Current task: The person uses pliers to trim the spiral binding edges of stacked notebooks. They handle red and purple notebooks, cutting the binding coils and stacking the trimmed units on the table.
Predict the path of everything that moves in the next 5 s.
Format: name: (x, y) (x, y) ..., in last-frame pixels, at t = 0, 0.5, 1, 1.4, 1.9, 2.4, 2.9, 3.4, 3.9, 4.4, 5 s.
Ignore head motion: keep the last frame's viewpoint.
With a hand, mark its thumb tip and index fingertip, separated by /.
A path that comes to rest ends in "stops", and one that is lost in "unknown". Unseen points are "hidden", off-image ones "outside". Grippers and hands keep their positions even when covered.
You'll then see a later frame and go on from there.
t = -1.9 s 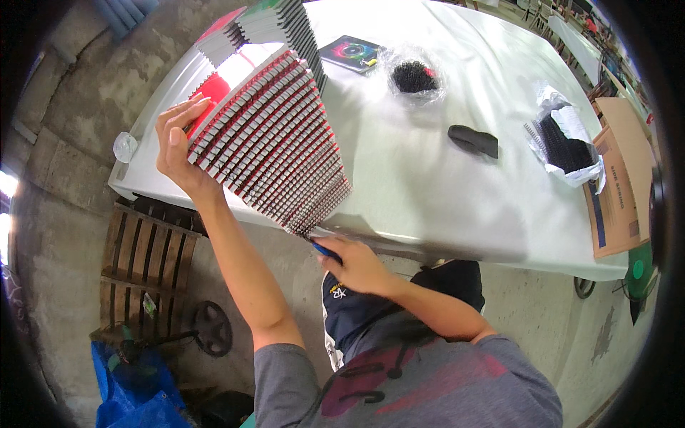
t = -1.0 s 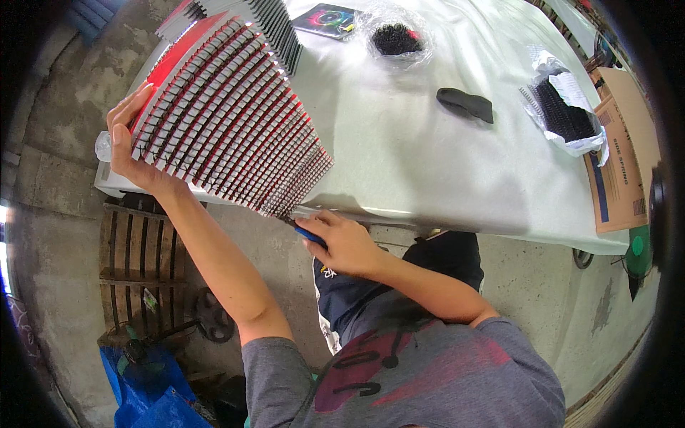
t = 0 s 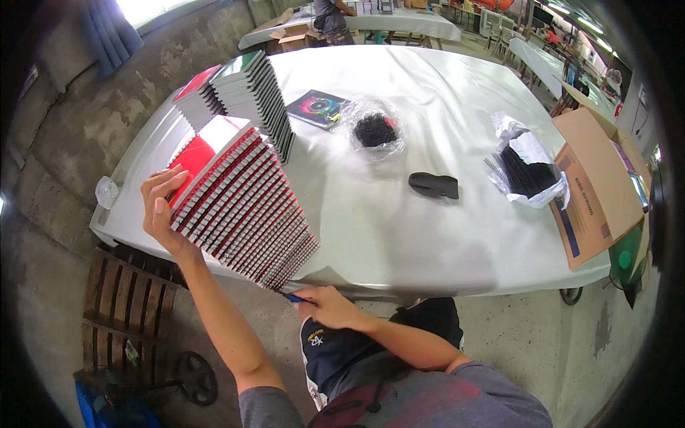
blue-handled pliers: (294, 297) (307, 310) (300, 298) (298, 303) (378, 284) (458, 233) stops
stack of red spiral notebooks: (242, 203) (237, 205) (239, 202) (239, 201) (238, 208) (251, 207) (305, 195) (319, 196) (327, 132) (303, 97) (312, 105)
left hand: (157, 200)/(181, 174) (155, 197)/(178, 168) (151, 193)/(175, 166) (153, 196)/(173, 165) (149, 219)/(163, 165) (264, 295)/(246, 243) (318, 285)/(288, 259) (312, 287)/(299, 263) (310, 215)/(304, 190) (302, 171)/(292, 154) (194, 169)/(215, 161)
right hand: (296, 308)/(290, 296) (318, 320)/(307, 299) (311, 312)/(299, 288) (306, 317)/(298, 296) (377, 296)/(374, 269) (418, 242)/(421, 222) (375, 233)/(354, 231) (339, 289)/(341, 260) (331, 218)/(339, 186) (314, 167)/(335, 131) (340, 115)/(329, 121)

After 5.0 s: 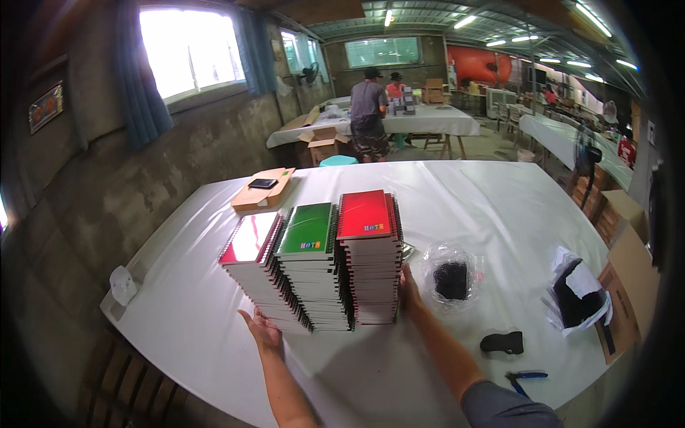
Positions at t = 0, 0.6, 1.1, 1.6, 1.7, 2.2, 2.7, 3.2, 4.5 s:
bundle of purple notebooks: hidden hidden hidden (652, 248) (652, 248) (652, 248) (652, 248) (638, 263) (632, 287)
left hand: (234, 312)/(256, 302) (250, 308)/(259, 288) (240, 313)/(262, 296) (240, 325)/(243, 317) (236, 332)/(235, 324) (390, 332)/(370, 320) (643, 229)/(631, 214) (644, 246)/(633, 272) (649, 256)/(626, 275)
right hand: (401, 264)/(384, 266) (397, 259)/(374, 261) (429, 339)/(427, 324) unknown

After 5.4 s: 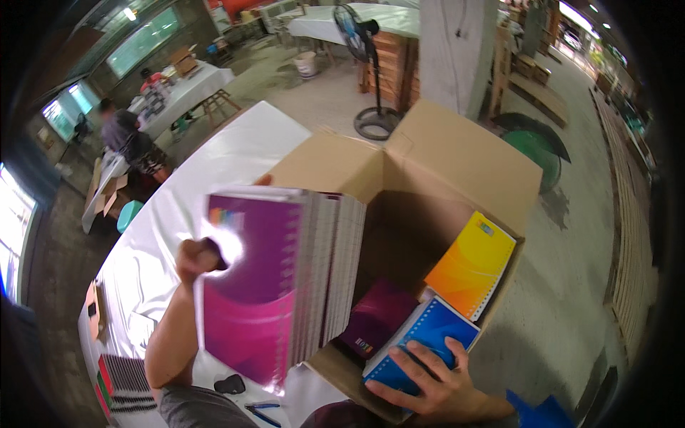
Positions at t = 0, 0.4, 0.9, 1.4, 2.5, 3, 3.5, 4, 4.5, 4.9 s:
bundle of purple notebooks: (273, 284) (200, 414) (200, 425) (197, 418) (183, 426) stops
bundle of purple notebooks: (377, 318) (377, 318) (377, 318) (377, 318) (368, 293) (383, 312) (386, 312) (376, 307) (164, 357) (207, 406)
left hand: (226, 248)/(252, 229) (172, 420)/(174, 402) outside/(190, 421) (184, 426)/(186, 416) (377, 302)/(378, 307) (392, 321)/(386, 327) (392, 326)/(386, 318) (392, 311)/(386, 302) (210, 374)/(236, 270) (212, 415)/(194, 374)
right hand: (387, 408)/(370, 384) (395, 409)/(394, 362) (415, 392)/(418, 336) (412, 386)/(400, 352) (371, 412)/(364, 375) (396, 397)/(380, 377) (397, 398)/(378, 378) (386, 407)/(380, 373) (399, 406)/(392, 358) (423, 397)/(402, 352)

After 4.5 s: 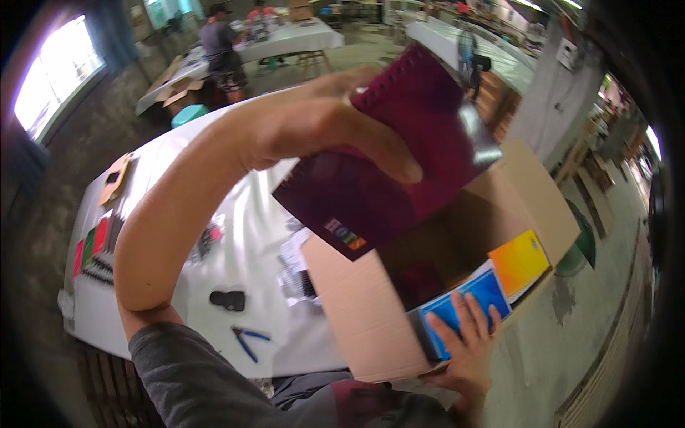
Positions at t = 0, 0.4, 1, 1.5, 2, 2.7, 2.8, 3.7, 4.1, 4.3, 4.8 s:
bundle of purple notebooks: (387, 155) (213, 307) (190, 348) (139, 304) (152, 323) (135, 317) stops
left hand: (420, 191)/(444, 142) (216, 317)/(213, 270) (192, 355)/(207, 324) (92, 283)/(99, 261) (143, 334)/(147, 326) (93, 366)/(83, 355) (94, 356)/(81, 339) (420, 255)/(408, 229) (411, 281)/(390, 273) (427, 278)/(409, 296) (428, 272)/(417, 296)
right hand: (410, 374)/(431, 319) (433, 372)/(447, 311) (204, 351)/(212, 284) (142, 302)/(159, 271) (151, 321)/(163, 305) (217, 325)/(219, 297) (247, 346)/(249, 318) (416, 382)/(486, 329) (401, 385)/(468, 338) (433, 377)/(486, 342) (453, 354)/(501, 330)

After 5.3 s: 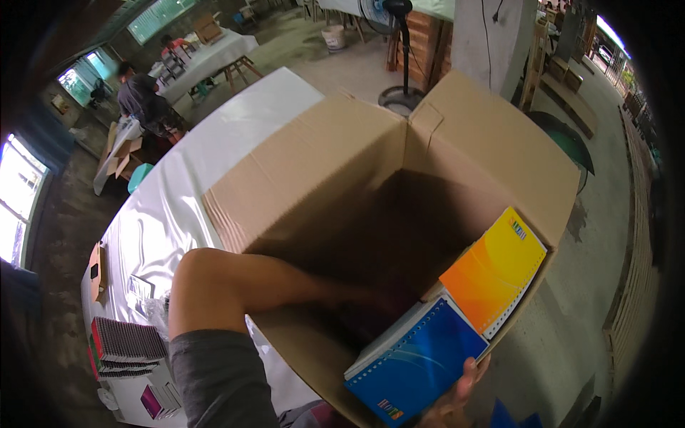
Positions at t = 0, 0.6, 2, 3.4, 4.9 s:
bundle of purple notebooks: (380, 312) (378, 305) (380, 304) (366, 259) (233, 425)
left hand: (399, 279)/(399, 304) (400, 274)/(402, 301) (396, 267)/(401, 290) (372, 249)/(379, 220) (243, 412)/(239, 376)
right hand: (415, 419)/(465, 394) (419, 419)/(466, 394) (416, 421)/(433, 406) (366, 424)/(405, 397) (242, 370)/(238, 358)

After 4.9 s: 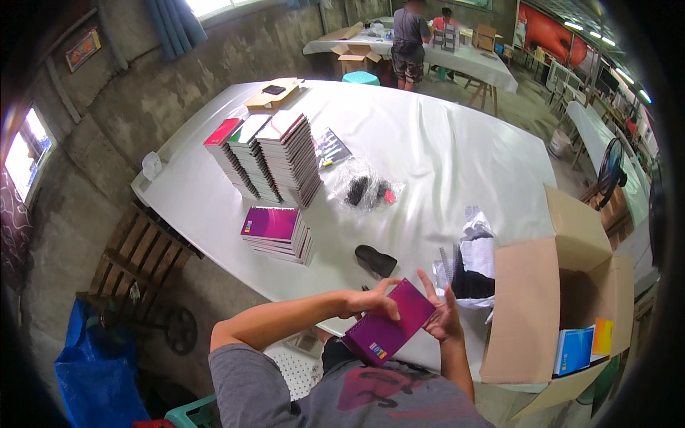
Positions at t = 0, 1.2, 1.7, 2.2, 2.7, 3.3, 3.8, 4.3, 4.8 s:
bundle of purple notebooks: (390, 322) (264, 188) (256, 200) stops
left hand: (394, 319)/(396, 289) (234, 231)/(243, 215) (249, 231)/(253, 219) (242, 241)/(250, 230) (235, 347)/(239, 347) (275, 341)/(263, 346) (261, 317)/(253, 321) (251, 306)/(246, 307) (279, 274)/(258, 244)
right hand: (449, 289)/(418, 277) (309, 179)/(300, 186) (283, 201)/(296, 197) (302, 206)/(309, 204) (380, 234)/(400, 172) (326, 333)/(320, 318) (324, 339)/(321, 319) (310, 310)/(304, 303) (453, 264)/(458, 258)

